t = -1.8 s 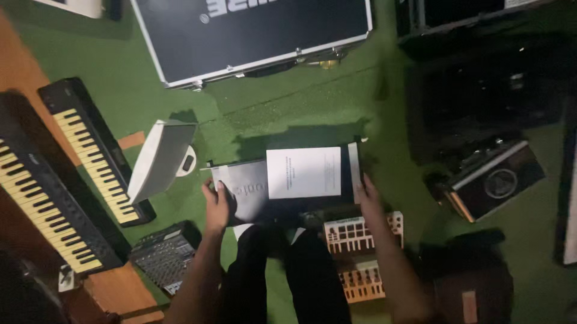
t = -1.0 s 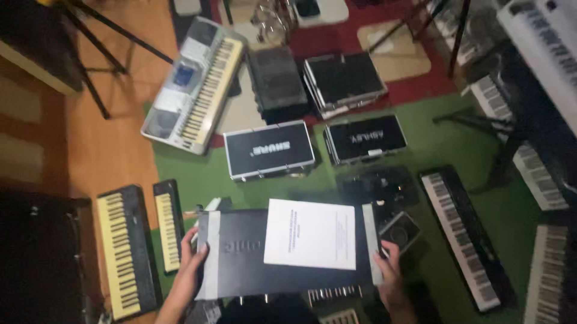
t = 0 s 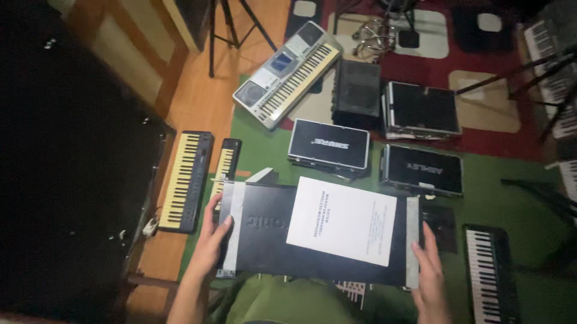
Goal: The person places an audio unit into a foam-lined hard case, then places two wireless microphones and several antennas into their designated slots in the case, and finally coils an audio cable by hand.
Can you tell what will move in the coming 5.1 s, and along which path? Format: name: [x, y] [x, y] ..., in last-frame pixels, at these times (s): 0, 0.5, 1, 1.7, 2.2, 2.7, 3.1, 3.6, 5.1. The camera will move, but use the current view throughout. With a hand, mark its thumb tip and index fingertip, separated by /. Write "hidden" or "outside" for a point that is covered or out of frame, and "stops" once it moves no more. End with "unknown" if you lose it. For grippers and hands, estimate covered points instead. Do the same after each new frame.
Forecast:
black wireless receiver unit: [319, 233] [328, 209] [313, 223] [302, 286] outside outside outside outside outside
white paper manual: [343, 221] [352, 192] [335, 203] [299, 258] outside outside outside outside outside
left hand: [230, 217]/[222, 192] [239, 203]/[219, 171] [220, 254]/[176, 220] outside outside outside outside outside outside
right hand: [415, 238]/[419, 216] [422, 208]/[424, 188] [404, 200]/[398, 179] [333, 187]/[313, 164] [287, 309]/[255, 292] outside outside outside outside

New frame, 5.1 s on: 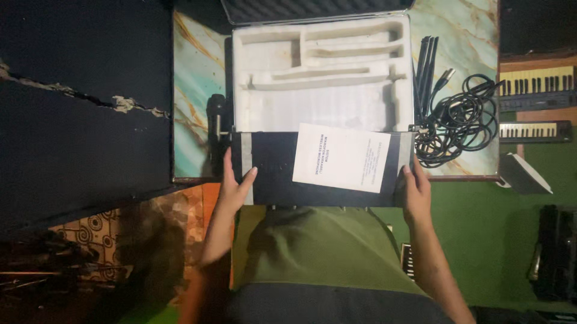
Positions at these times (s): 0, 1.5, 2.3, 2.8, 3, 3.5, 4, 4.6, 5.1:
white paper manual: [342, 157] [336, 150] [333, 148] [323, 133] [320, 124] [320, 94] [314, 100] [315, 109] [318, 105]
left hand: [254, 168]/[229, 145] [267, 146]/[240, 126] [316, 137]/[309, 118] [296, 113]/[294, 108] [290, 106]/[289, 101] [281, 87]/[276, 78] [283, 95]/[278, 95] [287, 103]/[280, 101] [297, 103]/[293, 84]
right hand: [405, 168]/[409, 154] [389, 153]/[419, 142] [353, 143]/[367, 123] [355, 120]/[363, 106] [356, 115]/[361, 101] [357, 89]/[360, 84] [349, 89]/[350, 82] [345, 98]/[352, 96] [341, 101]/[347, 82]

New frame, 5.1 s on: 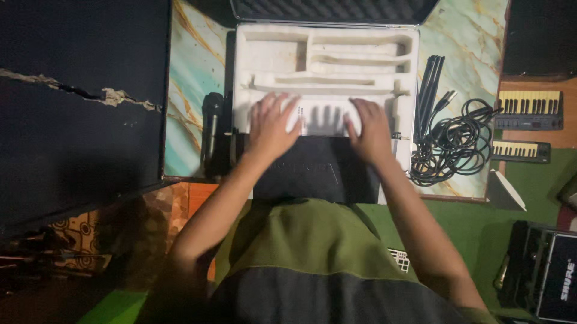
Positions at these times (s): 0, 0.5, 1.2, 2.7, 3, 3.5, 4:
black wireless receiver unit: [317, 168] [317, 168] [323, 168] [327, 121] [324, 123] stops
left hand: [300, 119]/[296, 99] [304, 159]/[295, 129] [254, 164]/[238, 147] [246, 115]/[233, 95] [249, 115]/[237, 96] stops
right hand: [346, 119]/[353, 99] [339, 157]/[350, 129] [389, 168]/[405, 151] [411, 120]/[423, 104] [398, 120]/[409, 104] [394, 118]/[406, 103] [392, 118]/[407, 102]

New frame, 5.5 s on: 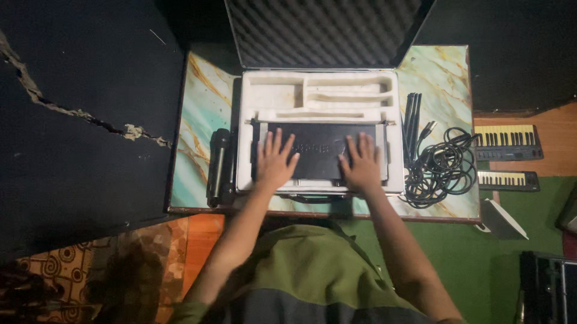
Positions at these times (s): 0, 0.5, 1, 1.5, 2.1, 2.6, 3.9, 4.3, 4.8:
black wireless microphone: [217, 167] [217, 167] [217, 167] [217, 167] [217, 167] [217, 167] [197, 158] [196, 144] [257, 145]
left hand: [298, 154]/[292, 133] [287, 159]/[275, 137] [289, 191]/[281, 156] [289, 201]/[279, 168] [226, 243]/[202, 217] [178, 223]/[157, 217] [172, 192]/[159, 188] [136, 185]/[120, 171] [183, 164]/[173, 139]
right hand: [342, 157]/[351, 136] [350, 159]/[362, 136] [369, 188]/[381, 156] [368, 193]/[376, 162] [298, 196]/[292, 170] [216, 172]/[210, 152] [175, 132]/[176, 114] [195, 116]/[202, 94] [283, 145]/[301, 123]

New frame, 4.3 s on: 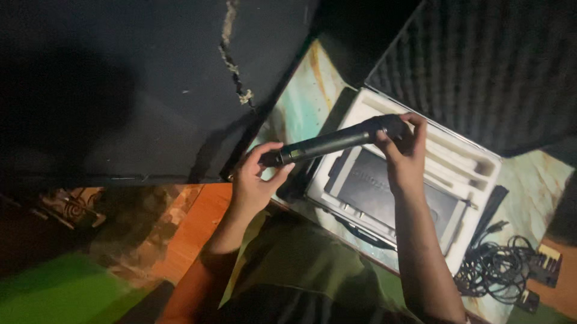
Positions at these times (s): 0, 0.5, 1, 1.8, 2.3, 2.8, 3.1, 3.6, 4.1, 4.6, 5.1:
black wireless microphone: [334, 142] [402, 185] [477, 245] [497, 245] [496, 206] [484, 168] [471, 165] [465, 163] [461, 162] [469, 152] [469, 152]
left hand: [290, 166]/[281, 144] [361, 184]/[363, 154] [469, 244]/[480, 218] [503, 246]/[510, 223] [508, 191]/[516, 172] [503, 146]/[509, 132] [480, 150]/[486, 135] [469, 145]/[474, 139] [463, 145]/[462, 141] [505, 177]/[515, 157] [534, 251]/[554, 220]
right hand: [381, 135]/[402, 118] [471, 226]/[507, 220] [558, 312]/outside outside [570, 242]/outside [537, 194]/[556, 180] [517, 188]/[537, 174] [518, 185]/[526, 169] [510, 180]/[520, 167] [544, 209]/[569, 195] outside

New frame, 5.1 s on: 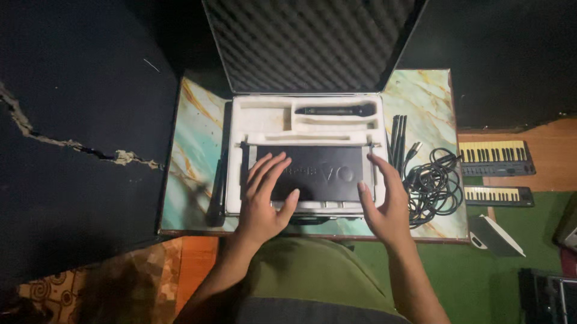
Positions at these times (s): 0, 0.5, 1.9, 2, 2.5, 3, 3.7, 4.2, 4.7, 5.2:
black wireless microphone: [218, 189] hidden [207, 204] [208, 204] [183, 197] [149, 214] [206, 213] [234, 214] [319, 207] [372, 196]
left hand: [295, 191]/[287, 161] [226, 224]/[201, 197] [218, 238]/[201, 219] [218, 235]/[202, 218] [180, 230]/[171, 216] [111, 235]/[112, 214] [151, 202]/[169, 214] [184, 200]/[198, 203] [276, 210]/[275, 190] [333, 202]/[330, 178]
right hand: [362, 186]/[374, 158] [296, 204]/[297, 177] [211, 190]/[202, 183] [211, 191]/[202, 183] [196, 195]/[186, 177] [189, 214]/[181, 192] [251, 201]/[249, 203] [283, 213]/[284, 206] [369, 222]/[375, 207] [415, 217]/[424, 197]

